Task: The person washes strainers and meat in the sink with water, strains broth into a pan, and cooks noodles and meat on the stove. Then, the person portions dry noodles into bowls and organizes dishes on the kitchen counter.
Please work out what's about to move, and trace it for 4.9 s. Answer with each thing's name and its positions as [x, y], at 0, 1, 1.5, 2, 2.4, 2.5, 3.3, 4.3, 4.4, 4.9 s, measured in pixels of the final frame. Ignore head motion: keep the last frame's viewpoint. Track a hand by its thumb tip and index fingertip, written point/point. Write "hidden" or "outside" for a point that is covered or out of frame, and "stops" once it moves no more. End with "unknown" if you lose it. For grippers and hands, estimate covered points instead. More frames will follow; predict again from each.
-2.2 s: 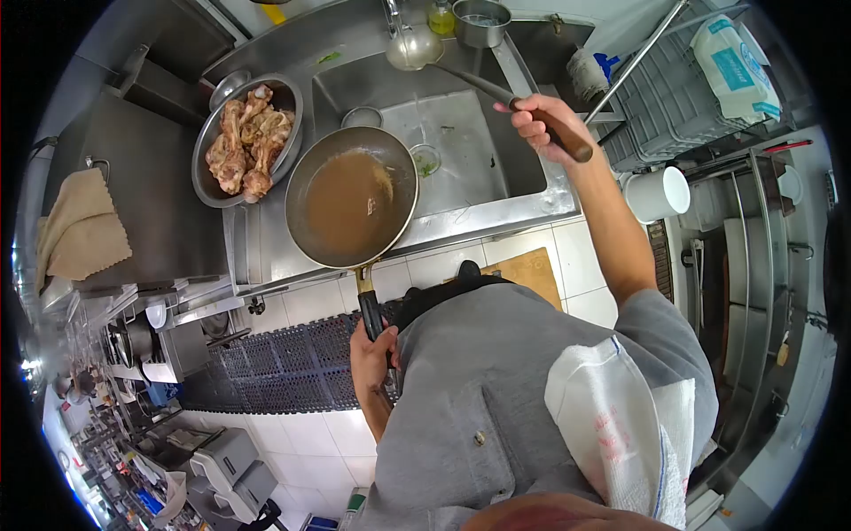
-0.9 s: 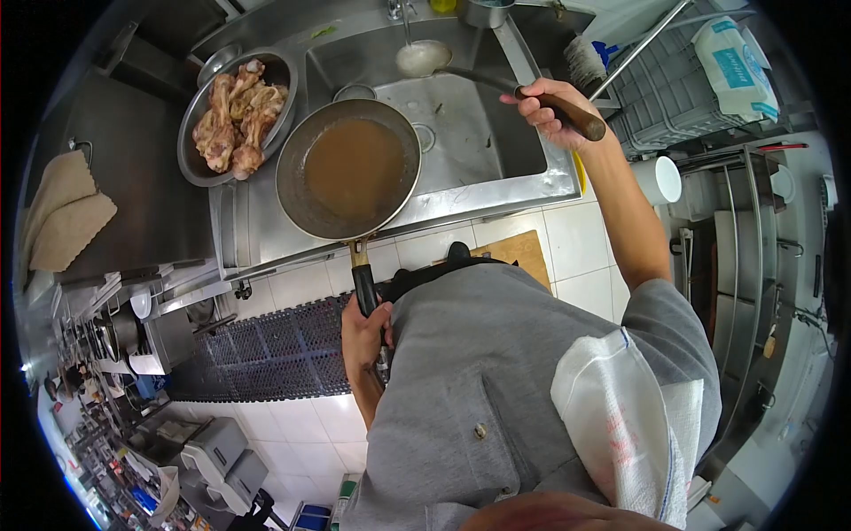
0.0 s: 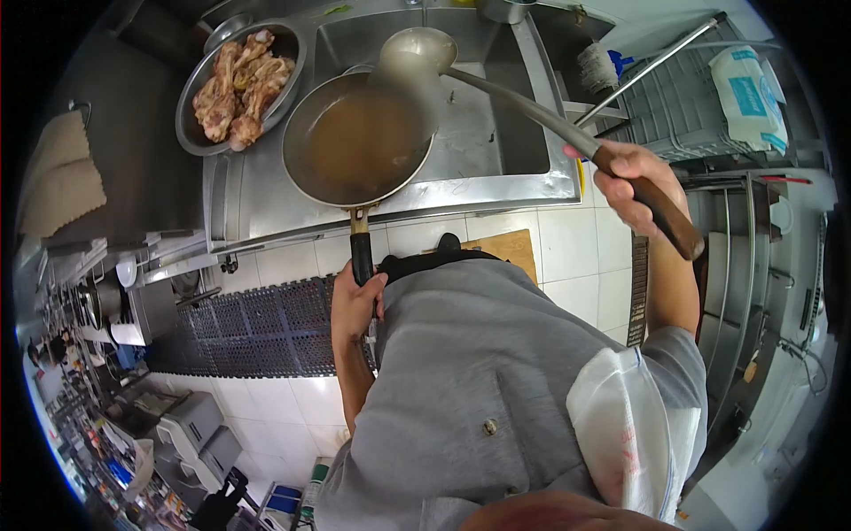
frying pan with black handle: [358, 141] [368, 129] [373, 135] [373, 134] [377, 130] [379, 129] [353, 181] [229, 422] [214, 432] [156, 438]
long steel ladle with wooden handle: [525, 106] [524, 61] [537, 63] [538, 62] [557, 90] [552, 107] [505, 61] [484, 113] [459, 136] [96, 330]
left hand: [383, 275]/[376, 274] [401, 269]/[391, 269] [408, 272]/[399, 273] [410, 269]/[402, 271] [411, 261]/[403, 262] [413, 261]/[405, 263] [413, 327]/[404, 327] [310, 470]/[308, 468] [288, 473]/[287, 472] [196, 460]/[199, 462]
right hand: [622, 156]/[578, 156] [585, 87]/[562, 90] [589, 68]/[556, 77] [592, 72]/[560, 79] [640, 124]/[606, 124] [644, 157]/[603, 149] [523, 96]/[520, 97] [446, 152]/[452, 149] [440, 186]/[459, 169] [124, 341]/[120, 330]

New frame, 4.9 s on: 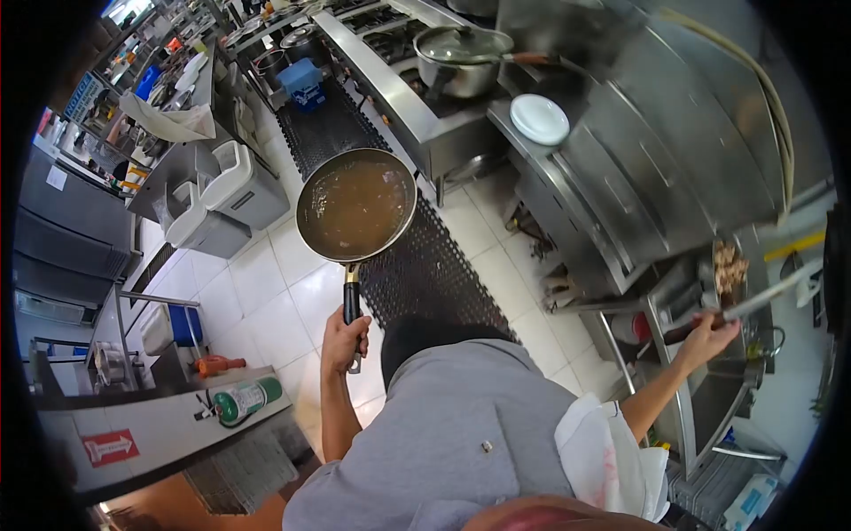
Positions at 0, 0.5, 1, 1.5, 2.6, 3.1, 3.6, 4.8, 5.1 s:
frying pan with black handle: [356, 207] [306, 77] [336, 23] [358, 5] [371, 10] stops
long steel ladle with wooden handle: [751, 304] [404, 55] [370, 38] [375, 25] [381, 12] outside outside outside outside
left hand: [370, 318]/[362, 319] [291, 131]/[288, 133] [313, 51]/[313, 52] [328, 23]/[326, 24] [326, 49]/[337, 57] [165, 59]/[166, 61] [104, 128]/[102, 129] [336, 22]/[339, 24] [347, 35]/[346, 35]
right hand: [715, 309]/[726, 311] [398, 115]/[402, 112] [363, 67]/[367, 68] [343, 47]/[346, 48] [353, 32]/[355, 31] [320, 12]/[321, 10] [296, 16]/[297, 14] [344, 17]/[347, 15] [349, 19]/[352, 17]

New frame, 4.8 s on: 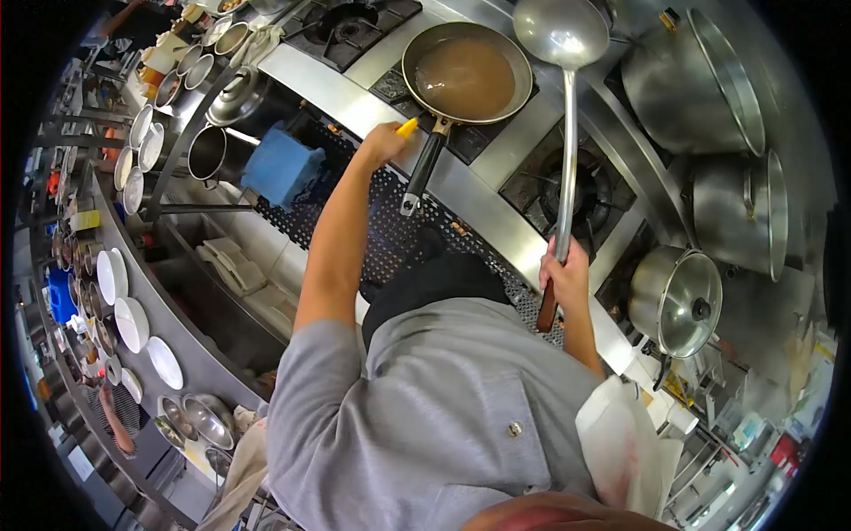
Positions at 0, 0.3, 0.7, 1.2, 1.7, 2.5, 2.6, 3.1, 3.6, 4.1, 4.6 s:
long steel ladle with wooden handle: [569, 153] [582, 155] [552, 134] [537, 147] [523, 147] [279, 157] [241, 189] [251, 230] [258, 94] [237, 80] [202, 97]
yellow utility lighter: [408, 127] [427, 123] [425, 120] [430, 123] [440, 132] outside outside outside outside hidden hidden
left hand: [410, 141]/[410, 134] [423, 143]/[421, 145] [431, 136]/[428, 139] [431, 138]/[424, 136] [438, 137]/[431, 135] outside outside outside outside [125, 387]/[127, 385] [131, 377]/[132, 376]
right hand: [545, 255]/[550, 250] [555, 258]/[560, 252] [541, 249]/[546, 239] [531, 265]/[537, 254] [527, 267]/[531, 258] [337, 247]/[336, 233] [301, 262]/[300, 250] [289, 285]/[287, 278] [263, 133]/[265, 138] [239, 109]/[241, 115] [212, 119]/[211, 127]

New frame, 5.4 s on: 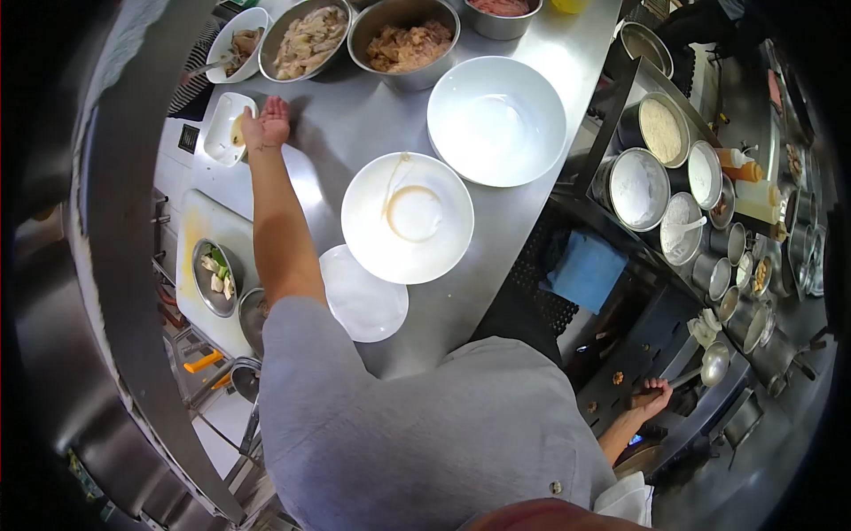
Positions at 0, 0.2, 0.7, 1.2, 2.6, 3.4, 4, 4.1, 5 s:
long steel ladle with wooden handle: [686, 378] [685, 375] [686, 370] [685, 377] [685, 418] hidden hidden hidden hidden
round white bowl: [238, 45] [238, 45] [238, 45] [238, 47] [427, 447] outside outside outside outside
bunch of brown cooked meat pieces: [242, 48] [242, 48] [242, 48] [243, 45] [437, 452] outside outside outside outside
left hand: [245, 109]/[268, 99] [241, 125]/[257, 111] [251, 79]/[262, 81] [247, 63]/[253, 55] [395, 471]/[402, 449] [391, 530]/[390, 525] outside outside outside
right hand: [667, 381]/[662, 384] [666, 381]/[661, 382] [666, 379]/[660, 381] [664, 384]/[659, 387] [663, 405]/[664, 402] [398, 469]/[398, 464] outside/[370, 530] outside outside

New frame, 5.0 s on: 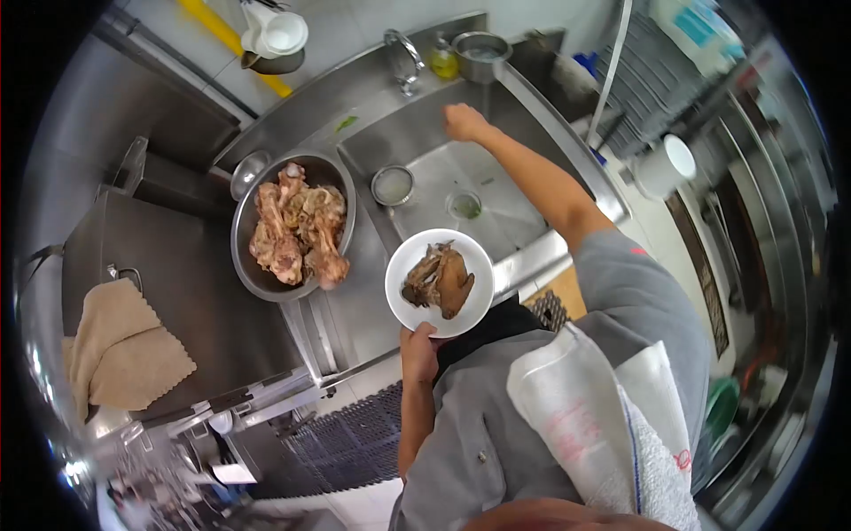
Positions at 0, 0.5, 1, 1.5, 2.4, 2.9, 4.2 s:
round white bowl: [439, 283] [425, 156] [438, 132] [438, 124] [455, 146] [451, 151] [443, 141]
bunch of brown cooked meat pieces: [437, 279] [426, 158] [435, 141] [432, 132] [459, 148] [450, 157] [438, 149]
left hand: [431, 327]/[428, 304] [434, 178]/[427, 172] [451, 150]/[447, 146] [446, 143]/[441, 143] [457, 165]/[452, 164] [449, 167]/[442, 166] [447, 160]/[438, 156]
right hand: [446, 127]/[451, 120] [423, 105]/[427, 102] [435, 139]/[431, 127] [428, 132]/[434, 116] [433, 134]/[427, 132] [452, 155]/[435, 146] [435, 159]/[426, 142]

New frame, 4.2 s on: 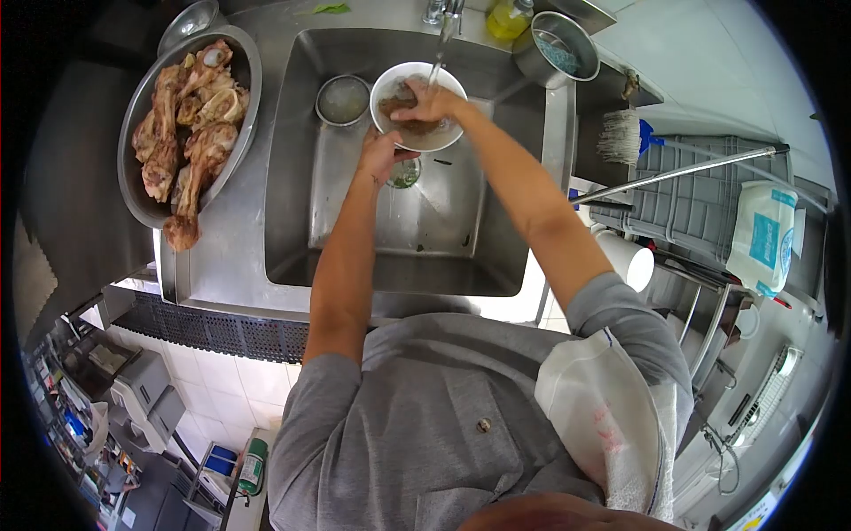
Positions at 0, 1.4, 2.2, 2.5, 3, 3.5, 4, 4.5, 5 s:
round white bowl: [419, 108] [406, 138] [419, 100] [397, 107] [431, 96] [446, 99] [411, 97] [397, 130] [403, 125]
bunch of brown cooked meat pieces: [408, 110] [389, 142] [425, 97] [467, 106] [469, 135] [434, 141] [445, 134] [405, 128] [400, 121]
left hand: [403, 135]/[401, 119] [388, 167]/[382, 147] [408, 122]/[387, 103] [371, 120]/[348, 91] [397, 117]/[375, 81] [398, 138]/[398, 87] [374, 139]/[356, 97] [376, 161]/[371, 138] [381, 163]/[378, 136]
right hand: [396, 117]/[406, 87] [377, 157]/[388, 115] [422, 77]/[418, 72] [482, 88]/[468, 74] [489, 127]/[471, 99] [462, 133]/[435, 107] [474, 125]/[442, 97] [415, 107]/[419, 93] [410, 154]/[401, 141]

